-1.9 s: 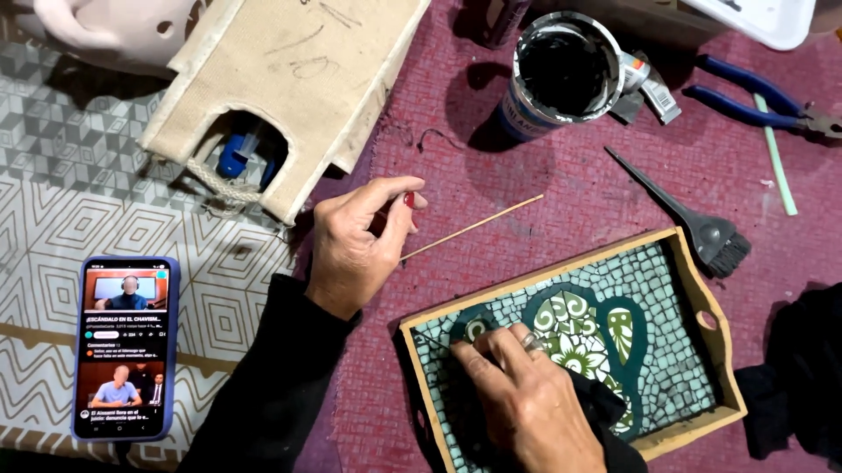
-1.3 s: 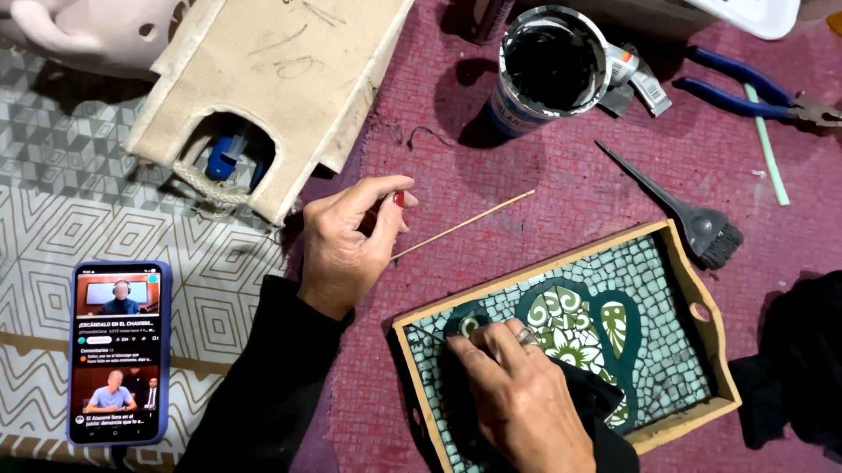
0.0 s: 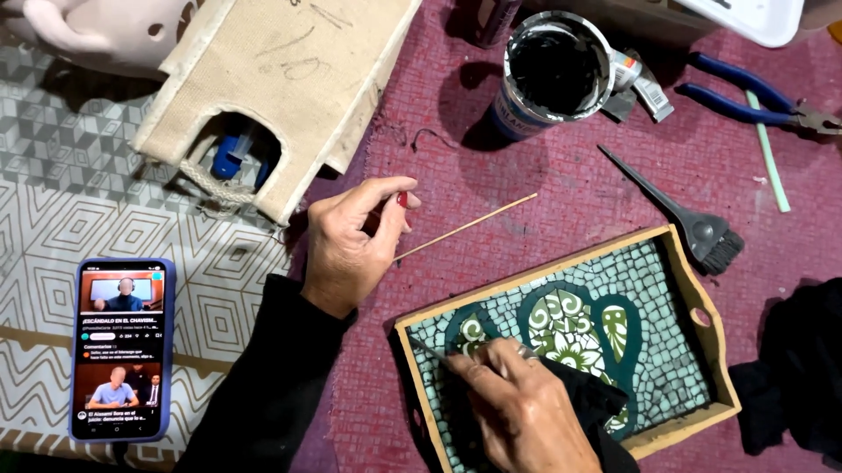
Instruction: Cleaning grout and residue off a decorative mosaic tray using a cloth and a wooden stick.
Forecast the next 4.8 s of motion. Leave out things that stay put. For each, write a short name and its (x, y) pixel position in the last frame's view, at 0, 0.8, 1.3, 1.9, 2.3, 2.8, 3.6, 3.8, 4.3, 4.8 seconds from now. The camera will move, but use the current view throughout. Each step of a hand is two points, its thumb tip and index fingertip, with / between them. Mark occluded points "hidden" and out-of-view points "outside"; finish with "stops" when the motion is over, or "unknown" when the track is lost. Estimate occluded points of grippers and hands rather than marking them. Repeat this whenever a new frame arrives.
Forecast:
small metal blade: (428, 349) (436, 365) (443, 383) (439, 351) (443, 328) (444, 328) (445, 327) (439, 330) (435, 337) (434, 341)
black cloth: (589, 394) (591, 398) (592, 399) (602, 398) (602, 394) stops
right hand: (478, 395)/(451, 358) (487, 418)/(454, 373) (489, 425)/(459, 385) (493, 392)/(459, 353) (463, 361)/(451, 333) (480, 352)/(455, 331) stops

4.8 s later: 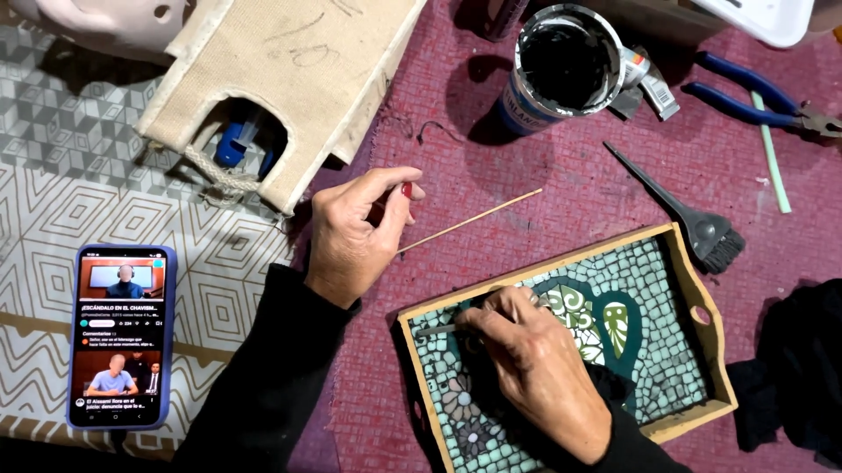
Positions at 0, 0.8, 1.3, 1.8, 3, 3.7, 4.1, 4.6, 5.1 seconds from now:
small metal blade: (435, 330) (438, 341) (444, 351) (444, 358) (443, 365) (446, 370) (449, 369) (448, 379) (467, 414)
black cloth: (608, 384) (607, 382) (609, 383) (610, 384) (612, 389) (611, 390) (612, 392) (612, 394) (613, 409)
right hand: (480, 337)/(461, 319) (482, 354)/(463, 334) (490, 360)/(465, 342) (484, 361)/(463, 346) (486, 374)/(464, 355) (486, 376)/(469, 361) (485, 373)/(465, 356) (495, 394)/(470, 368) (519, 469)/(479, 419)

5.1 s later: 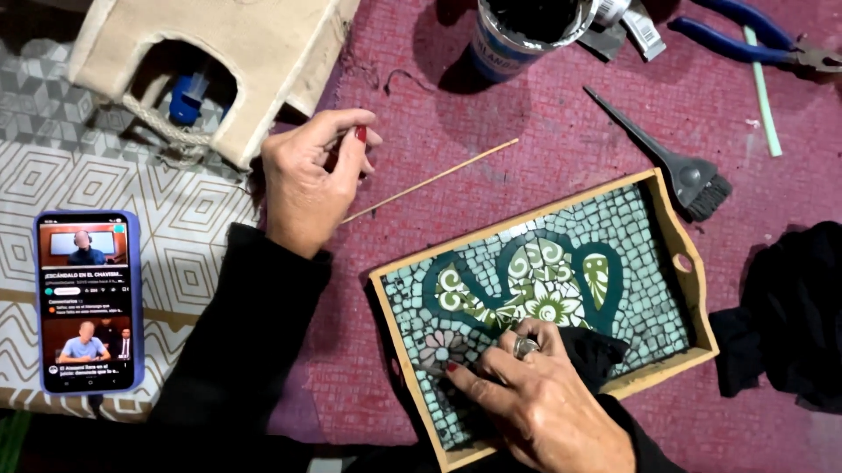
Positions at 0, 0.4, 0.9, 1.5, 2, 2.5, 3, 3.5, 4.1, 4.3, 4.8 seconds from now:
small metal blade: (441, 364) (452, 405) hidden hidden hidden hidden hidden hidden hidden hidden (417, 284)
black cloth: (585, 353) (579, 363) (574, 372) (557, 363) (558, 363) (554, 364) (551, 347) (561, 340) (565, 335) (566, 329) (590, 342)
right hand: (492, 414)/(452, 368) (496, 440)/(465, 411) (509, 462)/(479, 436) (495, 438)/(475, 422) (493, 436)/(468, 420) (495, 456)/(481, 439) (516, 435)/(491, 416) (525, 440)/(502, 418) (536, 445)/(512, 421) (537, 446)/(514, 423) (460, 322)/(437, 288)

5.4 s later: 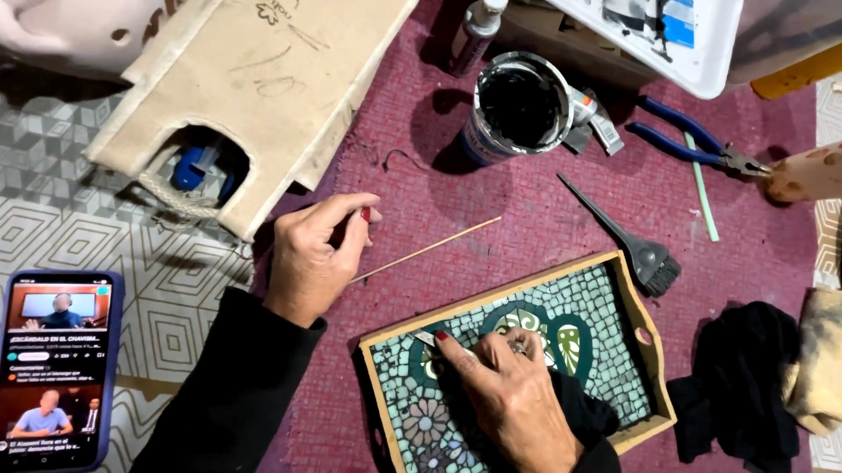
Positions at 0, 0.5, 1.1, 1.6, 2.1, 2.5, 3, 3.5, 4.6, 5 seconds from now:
small metal blade: (426, 338) (450, 332) (452, 332) (457, 331) (462, 327) (473, 325) (512, 310) (481, 320) (530, 301) (520, 309)
black cloth: (579, 405) (594, 418) (595, 415) (596, 417) (605, 420) (613, 422) (562, 428) (620, 409) (574, 421) (570, 427)
right hand: (452, 381)/(439, 335) (475, 373)/(466, 335) (471, 379)/(463, 337) (473, 378)/(468, 337) (483, 372)/(476, 331) (491, 367)/(488, 329) (534, 348)/(528, 313) (510, 363)/(498, 322) (551, 338)/(546, 305) (545, 343)/(539, 311)

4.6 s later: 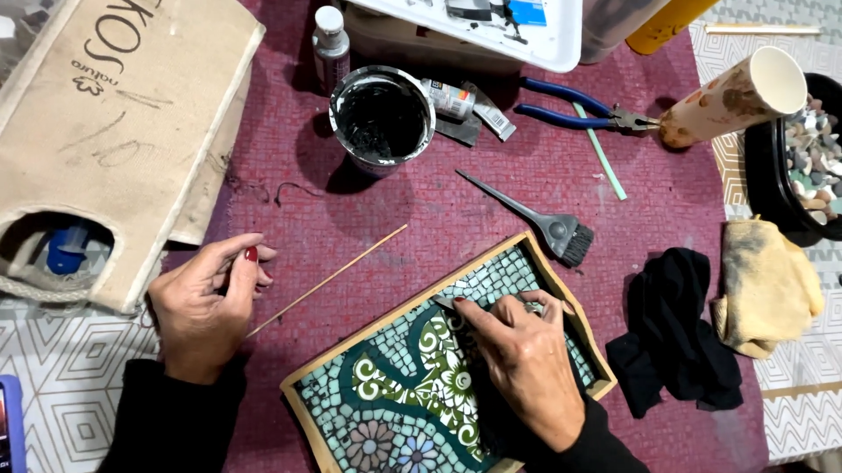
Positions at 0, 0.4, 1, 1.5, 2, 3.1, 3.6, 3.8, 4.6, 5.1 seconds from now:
small metal blade: (443, 301) (435, 311) (462, 291) (466, 289) (484, 277) (505, 263) (531, 256) (529, 257) (499, 269) (502, 275)
black cloth: (503, 410) (499, 417) (515, 403) (513, 396) (512, 388) (515, 380) (514, 374) (512, 374) (508, 385) (507, 386)
right hand: (472, 332)/(458, 302) (467, 339)/(453, 309) (488, 320)/(477, 291) (493, 318)/(481, 291) (515, 311)/(502, 277) (528, 304)/(522, 268) (533, 297)/(544, 266) (529, 295)/(541, 266) (506, 315)/(517, 272) (508, 316)/(516, 276)

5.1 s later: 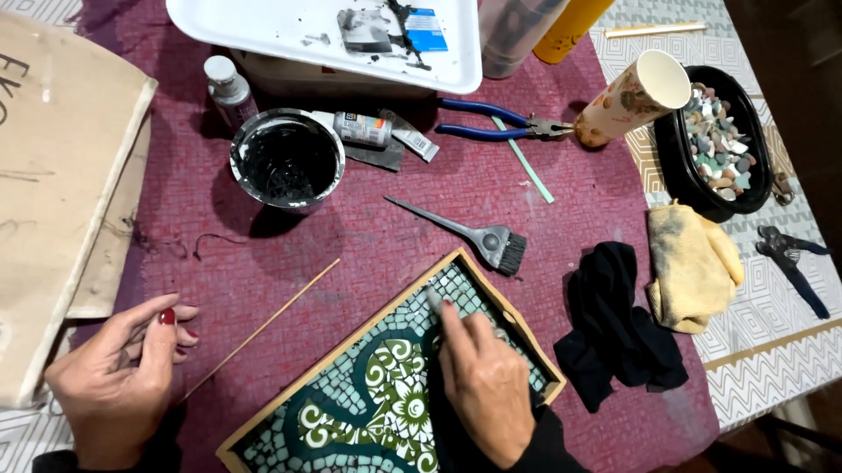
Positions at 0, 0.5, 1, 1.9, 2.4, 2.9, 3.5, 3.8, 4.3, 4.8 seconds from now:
small metal blade: (435, 301) (458, 284) (456, 276) (472, 291) (469, 286) (463, 280) (478, 298) (498, 320) (495, 321) (497, 335)
black cloth: (454, 414) (455, 404) (455, 403) (453, 401) (454, 397) (453, 404) (460, 399) (463, 405) stops
left hand: (169, 323)/(165, 300) (162, 328)/(159, 304) (161, 329)/(159, 303) (159, 328)/(159, 307) (158, 331)/(158, 306) (158, 329)/(156, 303) (161, 327)/(162, 303) (154, 320)/(154, 298) (146, 321)/(147, 301) (224, 347)/(233, 303)
right hand: (448, 341)/(448, 301) (466, 324)/(467, 290) (463, 316)/(464, 283) (476, 334)/(480, 300) (474, 328)/(479, 292) (473, 323)/(474, 286) (483, 341)/(486, 307) (500, 366)/(505, 329) (498, 363)/(501, 325) (505, 384)/(511, 346)

